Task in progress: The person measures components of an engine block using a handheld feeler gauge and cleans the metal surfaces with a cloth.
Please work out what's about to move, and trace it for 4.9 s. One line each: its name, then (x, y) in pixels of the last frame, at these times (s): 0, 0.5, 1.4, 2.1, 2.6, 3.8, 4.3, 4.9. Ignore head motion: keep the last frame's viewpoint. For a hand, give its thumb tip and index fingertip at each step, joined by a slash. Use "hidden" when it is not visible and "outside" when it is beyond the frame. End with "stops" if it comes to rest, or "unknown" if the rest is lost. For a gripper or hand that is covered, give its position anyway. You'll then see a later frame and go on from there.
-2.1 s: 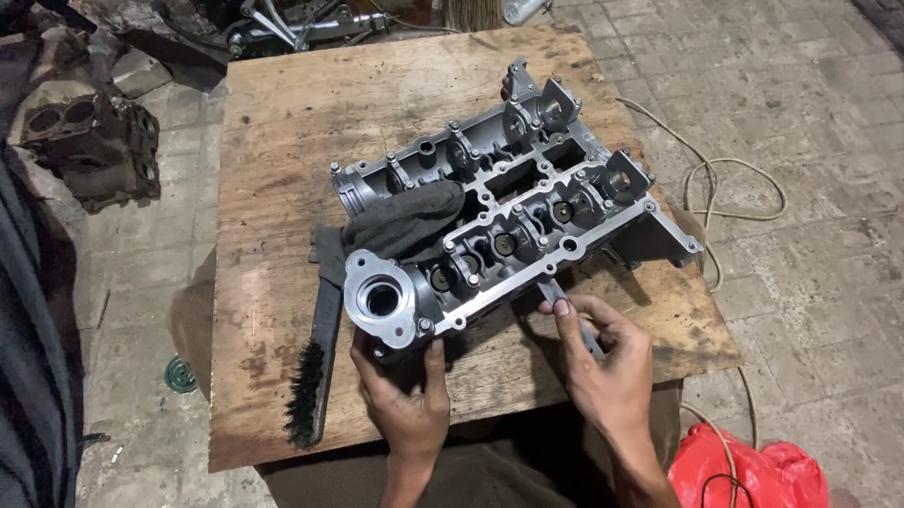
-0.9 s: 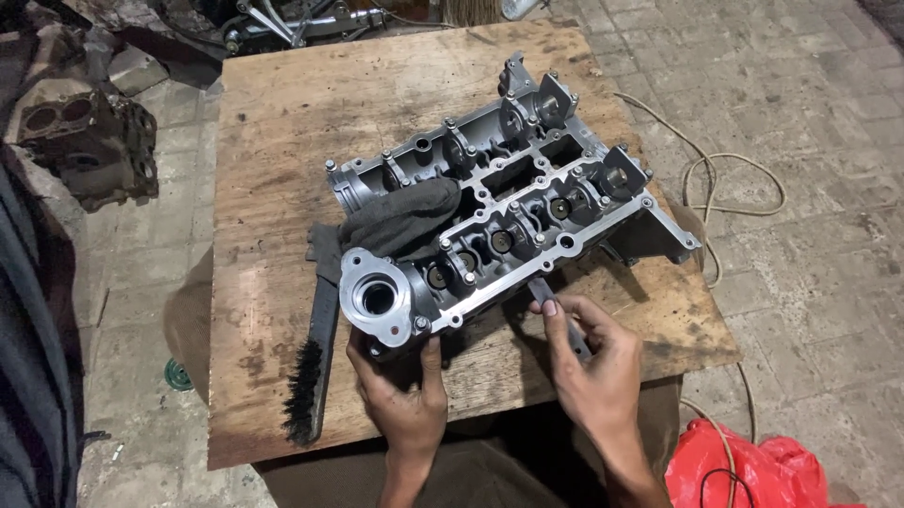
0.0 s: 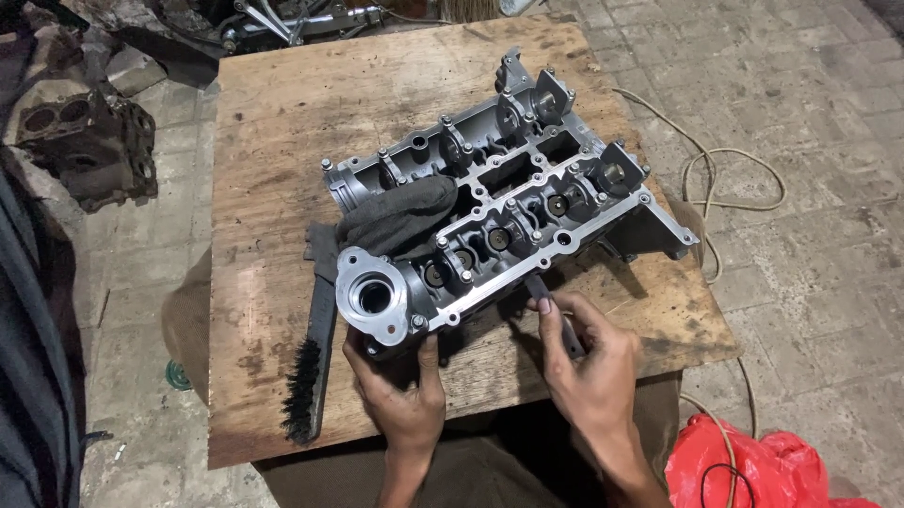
thin flat metal blade (feeler gauge): (551, 308) (549, 306) (552, 299) (546, 304) (551, 300) (549, 302) (554, 300) (614, 266)
right hand: (546, 312)/(538, 305) (543, 310)/(538, 302) (544, 300)/(547, 291) (537, 306)/(540, 296) (544, 304)/(549, 293) (539, 309)/(543, 296) (547, 306)/(550, 294) (613, 264)/(602, 267)

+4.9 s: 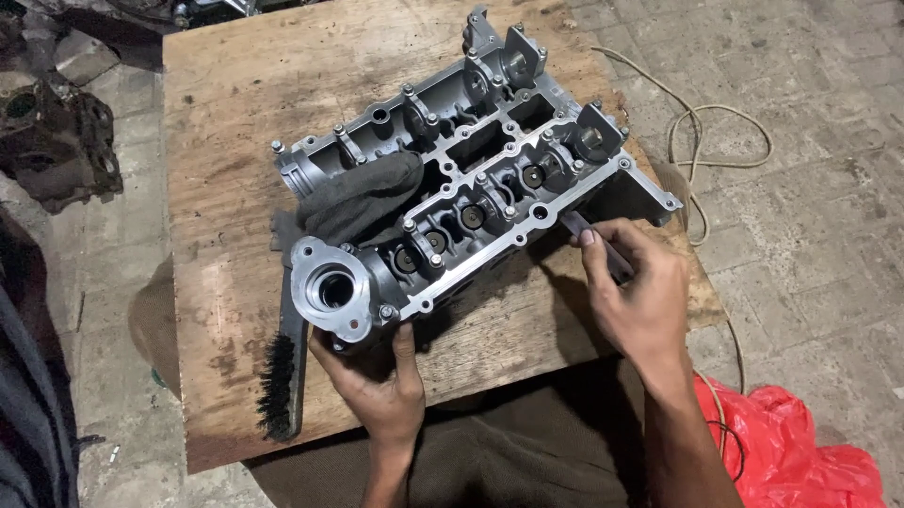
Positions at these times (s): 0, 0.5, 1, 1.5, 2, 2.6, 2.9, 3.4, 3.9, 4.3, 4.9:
thin flat metal blade (feeler gauge): (593, 238) (589, 237) (590, 234) (590, 239) (612, 223) (611, 227) (606, 227) (617, 216) (607, 223) stops
right hand: (591, 236)/(581, 240) (587, 231)/(575, 232) (586, 230)/(575, 231) (589, 233)/(576, 233) (608, 219)/(596, 221) (605, 224)/(594, 229) (601, 223)/(592, 226) (612, 212)/(602, 215) (600, 222)/(591, 224) stops

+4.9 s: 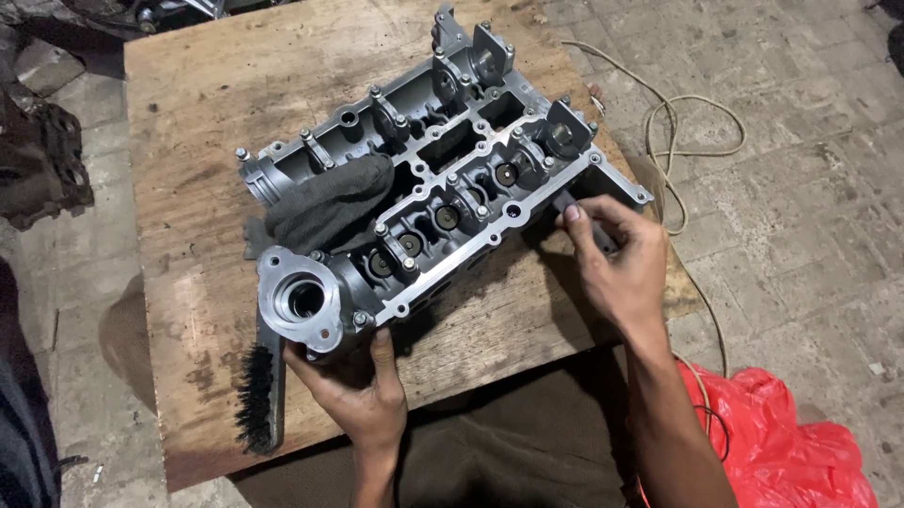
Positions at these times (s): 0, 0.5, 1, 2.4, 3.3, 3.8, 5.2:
thin flat metal blade (feeler gauge): (581, 217) (575, 219) (579, 216) (593, 211) (591, 210) (592, 207) (458, 397)
left hand: (382, 329)/(303, 311) (382, 328)/(301, 311) (381, 326)/(298, 310) (381, 328)/(297, 309) (380, 328)/(300, 310) (380, 330)/(294, 312) (420, 385)/(413, 387)
right hand: (570, 212)/(562, 218) (558, 217)/(550, 221) (568, 212)/(559, 225) (584, 206)/(577, 211) (583, 204)/(573, 210) (586, 203)/(576, 207) (461, 403)/(468, 410)

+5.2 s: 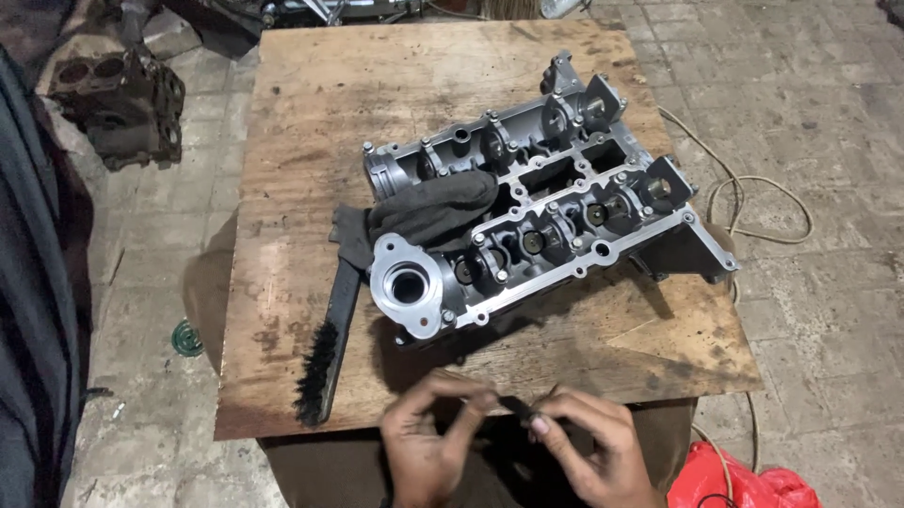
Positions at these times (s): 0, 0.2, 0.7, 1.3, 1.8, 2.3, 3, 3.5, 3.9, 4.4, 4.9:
aluminium cylinder head: (533, 209) (533, 209) (533, 209) (533, 209) (530, 208) (539, 188) (545, 189) (548, 191) stops
thin flat metal blade (feeler gauge): (527, 413) (541, 391) (522, 367) (769, 314) (754, 188) (740, 128) (602, 306) (569, 297) (578, 291) (574, 295) (574, 287)
left hand: (494, 393)/(487, 393) (440, 376)/(442, 369) (476, 384)/(457, 349) (429, 380)/(417, 370) (423, 347)/(393, 350) (478, 345)/(455, 364) (468, 363)/(454, 368) (471, 358)/(457, 384) stops
right hand: (531, 420)/(532, 429) (543, 398)/(537, 405) (524, 371)/(522, 366) (767, 327)/(770, 327) (764, 205)/(762, 194) (753, 133)/(748, 133) (608, 317)/(611, 308) (574, 325)/(579, 308) (581, 311)/(585, 298) (581, 321)/(589, 305) (573, 312)/(584, 293)

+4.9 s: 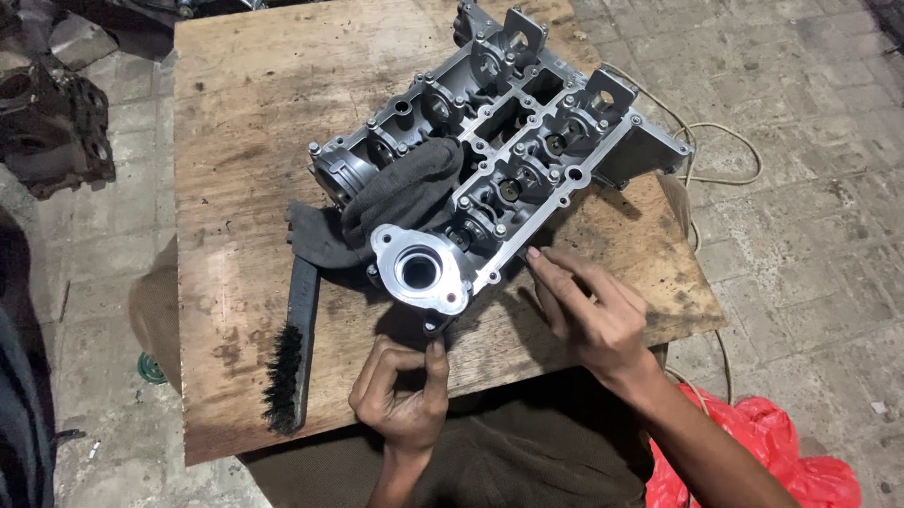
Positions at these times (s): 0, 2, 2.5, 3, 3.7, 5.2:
left hand: (432, 341)/(427, 373) (382, 495)/(370, 479) (304, 427)/(295, 367) (457, 287)/(425, 237) (456, 297)/(430, 247) (458, 296)/(437, 247)
right hand: (532, 281)/(539, 260) (553, 274)/(543, 271) (551, 275)/(539, 267) (535, 278)/(534, 263) stops

